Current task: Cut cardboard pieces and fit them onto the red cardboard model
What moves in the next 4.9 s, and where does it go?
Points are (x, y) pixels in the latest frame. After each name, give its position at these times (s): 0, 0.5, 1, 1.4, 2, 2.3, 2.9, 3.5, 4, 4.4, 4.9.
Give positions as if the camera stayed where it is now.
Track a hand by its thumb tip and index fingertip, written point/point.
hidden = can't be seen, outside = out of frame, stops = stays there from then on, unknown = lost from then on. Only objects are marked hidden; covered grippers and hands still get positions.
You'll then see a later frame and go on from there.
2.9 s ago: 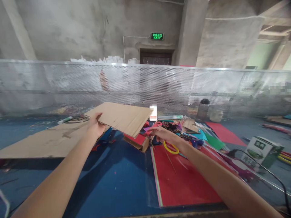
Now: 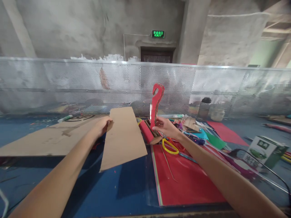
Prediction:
rectangular brown cardboard piece: hidden (123, 134) (128, 130) (130, 127) (132, 127) (132, 126) stops
red cardboard hammer model: (151, 126) (146, 129) stops
right hand: (152, 128)/(151, 125) (145, 131)/(146, 127) (147, 128)/(147, 127) (147, 129)/(146, 128) (147, 130)/(146, 128) (147, 130)/(146, 128) (147, 131)/(146, 128) (150, 135)/(147, 127) (148, 134)/(146, 128) (148, 136)/(146, 128) (148, 136)/(146, 130)

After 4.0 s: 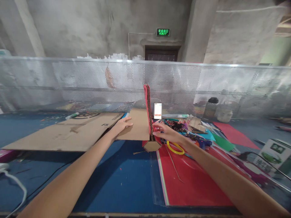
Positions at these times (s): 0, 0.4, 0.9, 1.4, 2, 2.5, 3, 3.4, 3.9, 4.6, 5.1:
rectangular brown cardboard piece: (137, 125) (138, 124) (137, 123) (135, 117) (134, 110) (128, 114) (128, 116) (129, 115) (136, 116) (154, 110) (146, 115)
red cardboard hammer model: (151, 130) (154, 130) (153, 129) (155, 130) (156, 130) (153, 129) (154, 128) (154, 128) (152, 129) (171, 127) (177, 129)
left hand: (133, 124)/(132, 119) (134, 124)/(133, 118) (133, 123)/(132, 117) (129, 118)/(129, 111) (125, 116)/(124, 109) (130, 117)/(132, 114) (141, 126)/(145, 117) (140, 133)/(148, 117) (143, 135)/(152, 119) (122, 109)/(128, 110) (127, 122)/(130, 120)
right hand: (153, 133)/(151, 127) (153, 135)/(151, 127) (153, 135)/(151, 129) (154, 135)/(151, 129) (155, 135)/(152, 130) (153, 134)/(150, 123) (154, 132)/(152, 121) (154, 132)/(153, 120) (153, 133)/(150, 118) (173, 117)/(172, 112) (175, 114)/(172, 110)

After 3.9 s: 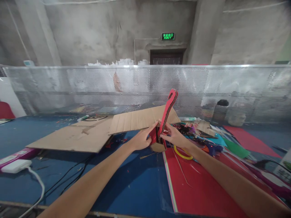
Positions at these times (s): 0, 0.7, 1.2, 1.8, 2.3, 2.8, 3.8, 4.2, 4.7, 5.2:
rectangular brown cardboard piece: (143, 119) (160, 113) (153, 117) (137, 104) (137, 103) (138, 101) (128, 100) (128, 100) (129, 101) (126, 100)
red cardboard hammer model: (160, 132) (177, 130) (183, 132) (164, 135) (149, 137) (153, 139) (147, 140) stops
scissors with red and yellow handles: (180, 151) (180, 151) (180, 151) (180, 151) (180, 151) (180, 151) (200, 131) (166, 128) (161, 136) (162, 135)
left hand: (150, 138)/(159, 122) (130, 111)/(135, 113) (134, 124)/(137, 123) (134, 116)/(133, 119) (137, 118)/(138, 122) (138, 119)/(140, 122) (129, 112)/(138, 112) stops
right hand: (160, 136)/(157, 120) (180, 120)/(178, 115) (182, 117)/(179, 113) (169, 122)/(169, 126) (161, 132)/(162, 140) (180, 146)/(186, 145) (193, 134)/(193, 130) (163, 125)/(161, 130) (159, 128)/(151, 134) (159, 129)/(153, 133)

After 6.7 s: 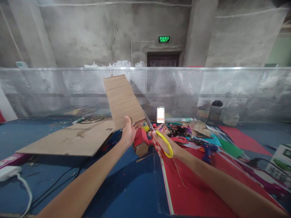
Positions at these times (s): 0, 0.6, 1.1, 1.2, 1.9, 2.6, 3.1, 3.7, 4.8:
rectangular brown cardboard piece: (123, 102) (126, 102) (128, 103) (128, 103) (133, 102) (135, 101) (139, 102) (138, 101) (141, 101)
left hand: (127, 115)/(135, 112) (131, 116)/(137, 114) (133, 117)/(140, 117) (133, 117)/(141, 118) (137, 119)/(144, 120) (140, 120)/(147, 125) (141, 120)/(146, 120) (141, 120)/(146, 120) (143, 122)/(148, 124)
right hand: (150, 131)/(150, 136) (150, 131)/(150, 137) (152, 130)/(150, 138) (152, 131)/(150, 138) (153, 129)/(151, 137) (156, 128)/(151, 135) (159, 126)/(153, 137) (158, 125)/(153, 135) (161, 122)/(157, 141)

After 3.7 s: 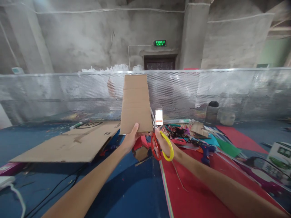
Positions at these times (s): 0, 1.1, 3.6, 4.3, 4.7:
rectangular brown cardboard piece: (136, 104) (139, 104) hidden (142, 103) (143, 104)
scissors with red and yellow handles: (159, 139) (160, 139) (162, 137) stops
right hand: (156, 128)/(151, 138) (158, 125)/(155, 143) (161, 122)/(156, 138) (161, 121)/(156, 137) unknown

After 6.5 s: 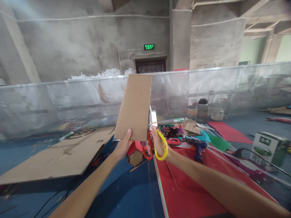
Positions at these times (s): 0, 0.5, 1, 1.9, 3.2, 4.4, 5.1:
rectangular brown cardboard piece: (135, 107) (134, 108) (136, 109) (140, 117) (143, 121) hidden (140, 110)
scissors with red and yellow handles: (153, 138) (154, 138) (159, 132) (175, 147) stops
left hand: (131, 128)/(136, 126) (131, 129)/(135, 126) (129, 129)/(134, 125) (124, 129)/(129, 125) (126, 133)/(131, 131) unknown
right hand: (152, 125)/(148, 142) (151, 123)/(150, 141) (158, 119)/(153, 132) (166, 137)/(166, 136) (155, 127)/(156, 130) (153, 130)/(154, 135) (150, 130)/(150, 129)

